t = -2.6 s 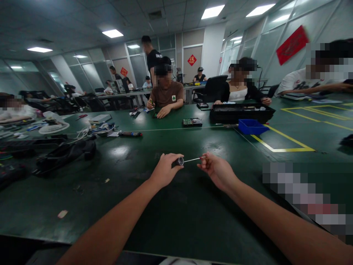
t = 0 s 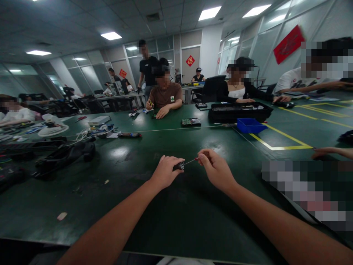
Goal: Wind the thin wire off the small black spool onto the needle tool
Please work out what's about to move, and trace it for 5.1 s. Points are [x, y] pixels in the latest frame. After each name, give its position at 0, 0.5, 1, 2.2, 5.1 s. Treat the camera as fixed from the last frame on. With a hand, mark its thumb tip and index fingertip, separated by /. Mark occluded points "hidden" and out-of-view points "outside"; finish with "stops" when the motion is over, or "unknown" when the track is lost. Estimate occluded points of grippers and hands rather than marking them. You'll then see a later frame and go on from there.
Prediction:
small black cylindrical spool with silver rim: [178, 166] [174, 160] [173, 163] [117, 157] hidden
small round metal end insert: [182, 166] [189, 171] [189, 171] hidden hidden
left hand: [183, 171]/[185, 161] [179, 164]/[179, 156] [184, 164]/[180, 167] [119, 151]/[122, 149] unknown
right hand: [200, 155]/[197, 157] [203, 152]/[201, 155] [204, 151]/[202, 153] [207, 149]/[204, 151] [201, 152]/[199, 155]

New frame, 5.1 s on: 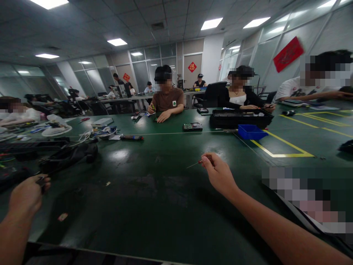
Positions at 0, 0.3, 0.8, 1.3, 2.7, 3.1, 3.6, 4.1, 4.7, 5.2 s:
small black cylindrical spool with silver rim: hidden [96, 162] [176, 163] [178, 168] stops
thin needle tool with red handle: [198, 163] [196, 163] [198, 172] [195, 164] [196, 162] [196, 163] [195, 164] [196, 166] [195, 162] [196, 163]

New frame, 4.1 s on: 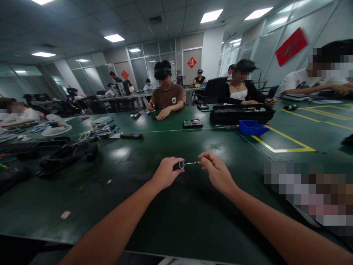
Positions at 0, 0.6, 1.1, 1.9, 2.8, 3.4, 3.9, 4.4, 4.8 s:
right hand: [202, 158]/[198, 159] [202, 154]/[199, 157] [202, 153]/[200, 156] [201, 158]/[197, 157] [204, 152]/[201, 157] [199, 155]/[198, 159] [202, 156]/[199, 160] [205, 150]/[203, 156] [204, 151]/[202, 156]

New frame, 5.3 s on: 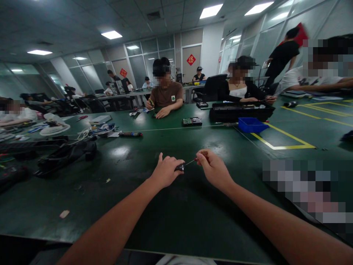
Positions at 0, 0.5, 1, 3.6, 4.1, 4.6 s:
small black cylindrical spool with silver rim: [179, 168] [171, 155] hidden [24, 191] [24, 191] [82, 179]
thin needle tool with red handle: [195, 160] [200, 156] stops
left hand: [182, 171]/[184, 163] [176, 158]/[175, 152] [186, 165]/[186, 160] [33, 184]/[28, 182] [32, 184]/[30, 182] unknown
right hand: [199, 153]/[197, 157] [205, 150]/[202, 154] [208, 149]/[204, 152] [206, 148]/[203, 151] stops

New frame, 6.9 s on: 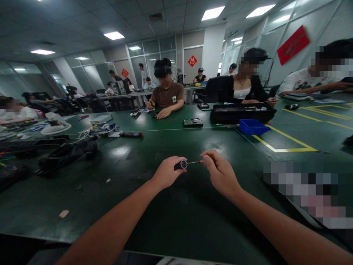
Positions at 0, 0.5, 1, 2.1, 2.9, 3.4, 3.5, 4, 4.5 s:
small black cylindrical spool with silver rim: [180, 166] [179, 163] [179, 164] hidden [133, 150] [119, 150] [121, 151] stops
thin needle tool with red handle: [199, 162] [197, 158] [201, 158] [202, 154] stops
small round metal end insert: [184, 165] [182, 162] [194, 176] hidden hidden hidden hidden hidden hidden
left hand: [186, 170]/[188, 161] [184, 168]/[187, 159] [182, 168]/[185, 159] [206, 188]/[204, 182] [135, 143]/[136, 143] [120, 147]/[122, 143] [121, 148]/[123, 144] [123, 148]/[125, 142] [124, 147]/[126, 143]
right hand: [205, 156]/[200, 158] [204, 154]/[201, 155] [208, 150]/[205, 155] [209, 150]/[207, 151] stops

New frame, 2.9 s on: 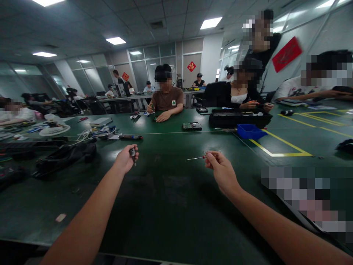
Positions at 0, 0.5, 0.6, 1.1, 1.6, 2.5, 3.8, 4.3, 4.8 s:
small black cylindrical spool with silver rim: [132, 153] [119, 153] [120, 153] [121, 154] [122, 153] [123, 154] [124, 154] [131, 153] [173, 164]
thin needle tool with red handle: [201, 158] [201, 157] [201, 158] [200, 158] [201, 157] [200, 158] [200, 158] [200, 158] [198, 166]
left hand: [134, 146]/[136, 145] [120, 150]/[122, 146] [121, 151]/[122, 146] [123, 150]/[125, 145] [124, 150]/[126, 146] [125, 151]/[127, 146] [125, 151]/[128, 146] [135, 150]/[136, 143] [176, 171]/[180, 163]
right hand: [207, 153]/[205, 155] [208, 153]/[205, 155] [208, 153]/[205, 155] [207, 153]/[205, 155] [208, 154]/[205, 155] [207, 154]/[205, 155] [206, 153]/[204, 155] [207, 154]/[204, 155] [204, 156]/[201, 161]

